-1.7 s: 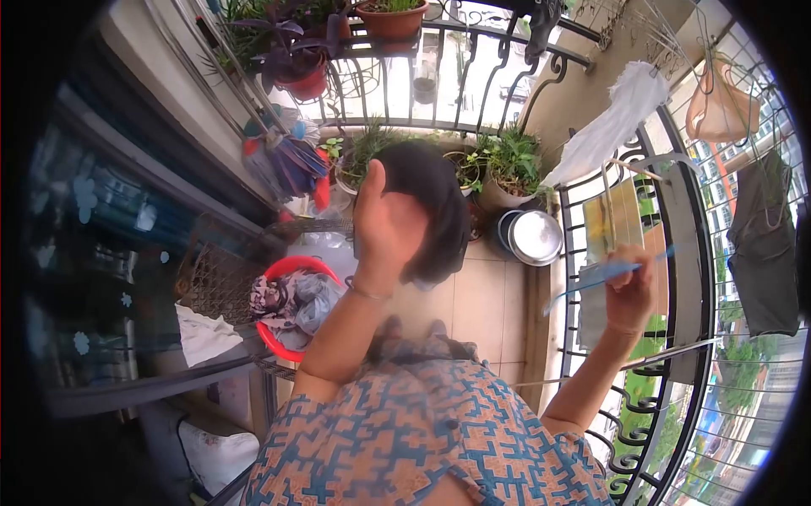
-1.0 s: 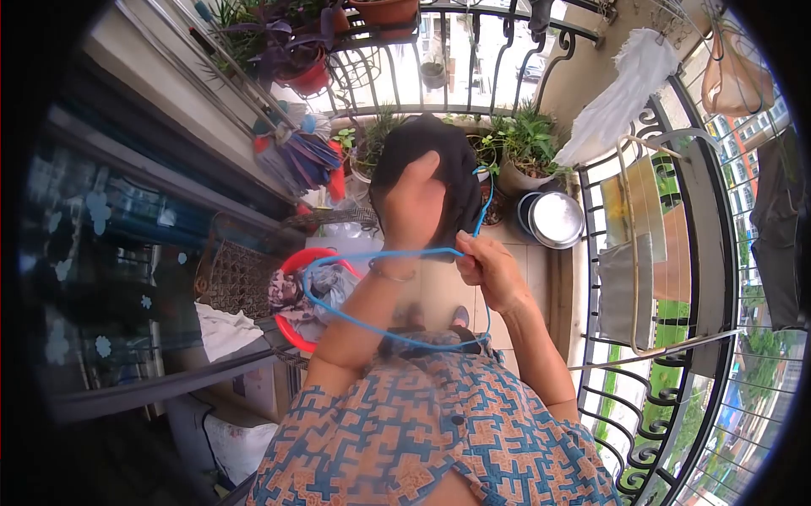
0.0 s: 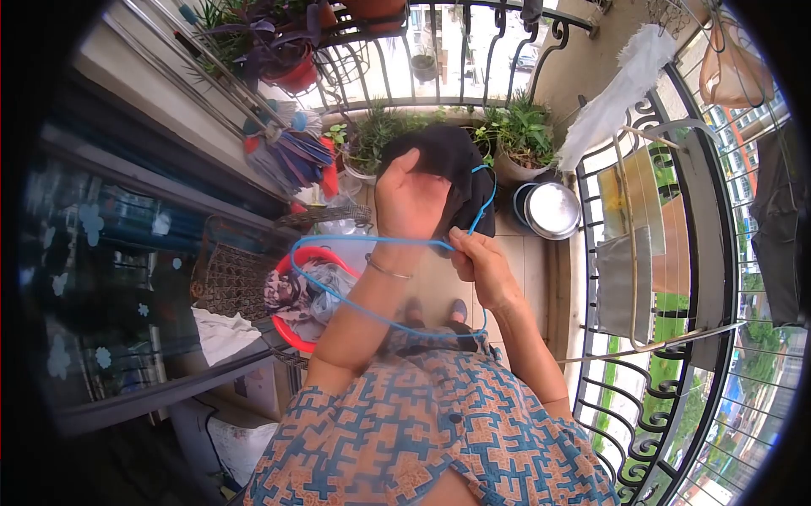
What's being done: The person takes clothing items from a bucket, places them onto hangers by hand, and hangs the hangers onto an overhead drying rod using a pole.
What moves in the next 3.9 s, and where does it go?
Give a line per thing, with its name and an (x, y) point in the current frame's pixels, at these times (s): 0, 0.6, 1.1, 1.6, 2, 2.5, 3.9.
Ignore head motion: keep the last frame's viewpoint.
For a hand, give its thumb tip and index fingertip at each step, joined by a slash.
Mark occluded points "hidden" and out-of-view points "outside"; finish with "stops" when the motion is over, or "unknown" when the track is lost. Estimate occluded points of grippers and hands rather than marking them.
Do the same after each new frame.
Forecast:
black trousers: (454, 167) (452, 169) (443, 160) (420, 216) (394, 226) (391, 229) (460, 243)
blue wire hanger: (412, 272) (400, 275) (385, 279) (361, 249) (365, 238) (338, 232) (475, 185)
left hand: (410, 150)/(430, 135) (412, 154)/(432, 143) (418, 153)/(441, 145) (414, 190)/(428, 177) (363, 248)/(379, 237) (388, 264)/(385, 237) (389, 190)/(388, 179)
right hand: (456, 230)/(464, 256) (449, 233)/(457, 259) (447, 226)/(455, 249) (425, 166)/(435, 201) (396, 189)/(409, 202) (360, 186)/(378, 197) (529, 270)/(543, 238)

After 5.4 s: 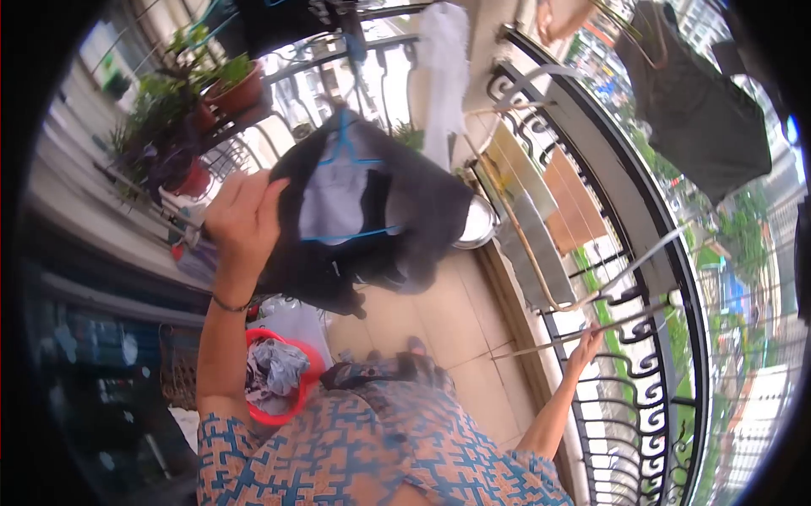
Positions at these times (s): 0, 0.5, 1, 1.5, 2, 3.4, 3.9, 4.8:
black trousers: (374, 221) (305, 222) (250, 208) (372, 13) hidden hidden hidden hidden
blue wire hanger: (345, 177) (311, 124) (189, 6) hidden hidden hidden hidden hidden
metal clothes pole: (583, 334) (517, 314) (440, 248) (208, 164) hidden hidden hidden (86, 359)
left hand: (279, 181)/(271, 175) (249, 124)/(235, 133) (168, 91)/(159, 95) (105, 231)/(90, 197) (363, 344)/(374, 342) (341, 227)/(356, 234) (346, 245)/(354, 257) (349, 283)/(351, 290)
right hand: (589, 331)/(595, 325) (440, 369)/(429, 353) (410, 313)/(408, 318) (387, 256)/(405, 245) unknown

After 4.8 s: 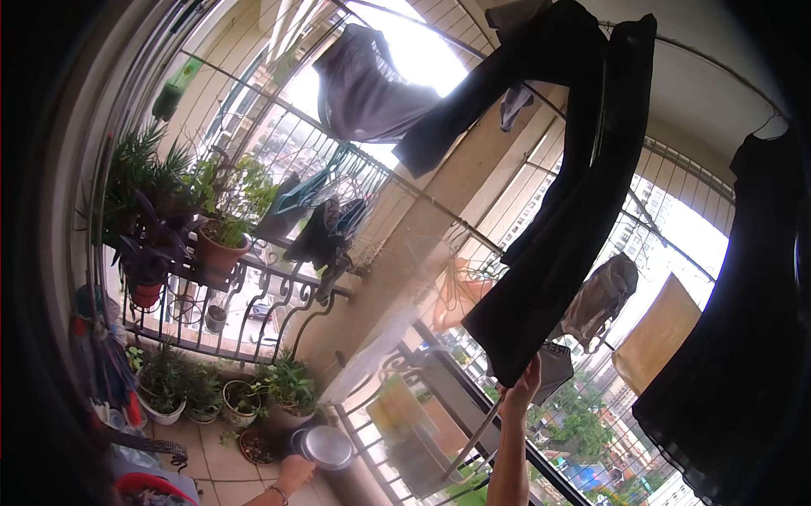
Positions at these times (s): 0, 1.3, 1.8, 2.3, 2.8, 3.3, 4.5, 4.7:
metal clothes pole: (507, 395) (481, 463) (456, 475) (431, 497) (465, 477) stops
left hand: (313, 466)/(311, 471) (310, 490)/(308, 494) outside outside outside outside outside unknown
right hand: (522, 361)/(530, 345) (401, 504)/outside (459, 495)/(458, 496) (446, 497)/(449, 494) outside outside outside outside

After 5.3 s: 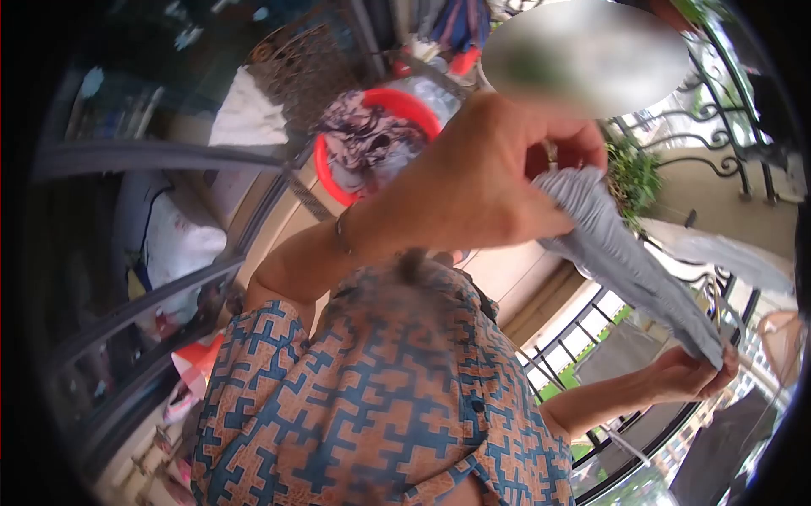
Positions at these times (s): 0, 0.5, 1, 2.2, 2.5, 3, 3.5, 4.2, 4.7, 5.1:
light grey shorts: (627, 259) (644, 264) (631, 278) (594, 293) (589, 310) (576, 317) (582, 275) (608, 274) (612, 293) (597, 291)
blue wire hanger: hidden hidden hidden hidden hidden (750, 400) (716, 400) (680, 378) (643, 285) (620, 310)
left hand: (563, 201)/(593, 179) (636, 205)/(648, 198) (578, 260)/(586, 247) (598, 281)/(604, 281) (598, 293)/(601, 294) (587, 281)/(592, 283) (597, 254)/(599, 256) (653, 246)/(644, 247) (689, 261)/(689, 271) (605, 205)/(610, 206)
right hand: (721, 350)/(726, 349) (702, 327)/(706, 324) (684, 279)/(688, 276) unknown

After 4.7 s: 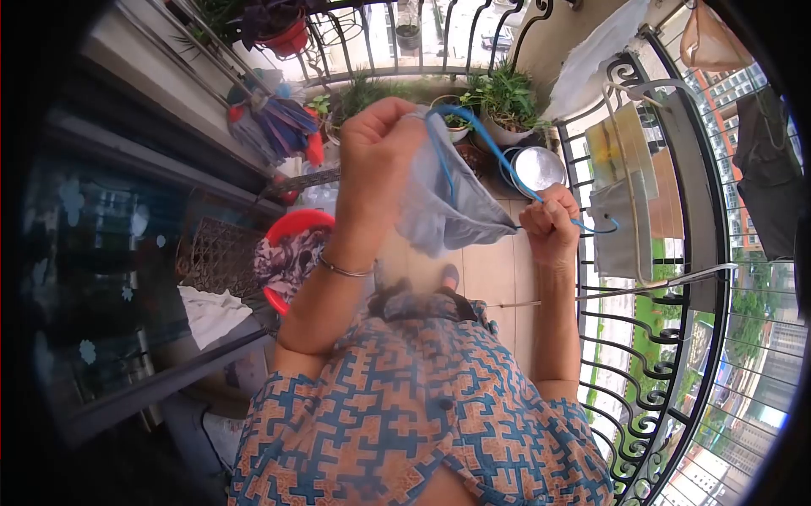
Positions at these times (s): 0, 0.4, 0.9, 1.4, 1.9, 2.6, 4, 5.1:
metal clothes pole: (608, 293) (608, 293) (608, 293) (608, 293) (608, 293) (643, 313) (602, 424) hidden
light grey shorts: (446, 202) (448, 212) (454, 212) (510, 217) (547, 207) (545, 165) (594, 273) hidden
blue wire hanger: (494, 164) (491, 202) (484, 195) (514, 204) (525, 167) (553, 115) (727, 184) hidden
left hand: (425, 119)/(436, 122) (381, 163)/(386, 158) (407, 169)/(401, 160) (473, 197)/(471, 191) (490, 145)/(486, 141) (491, 101)/(480, 99) (636, 141)/(607, 132) unknown
right hand: (550, 202)/(547, 212) (535, 209)/(537, 214) (507, 199)/(517, 201) (553, 223)/(551, 205) (644, 294)/(650, 302) (627, 314)/(622, 313) (548, 379)/(534, 382) unknown

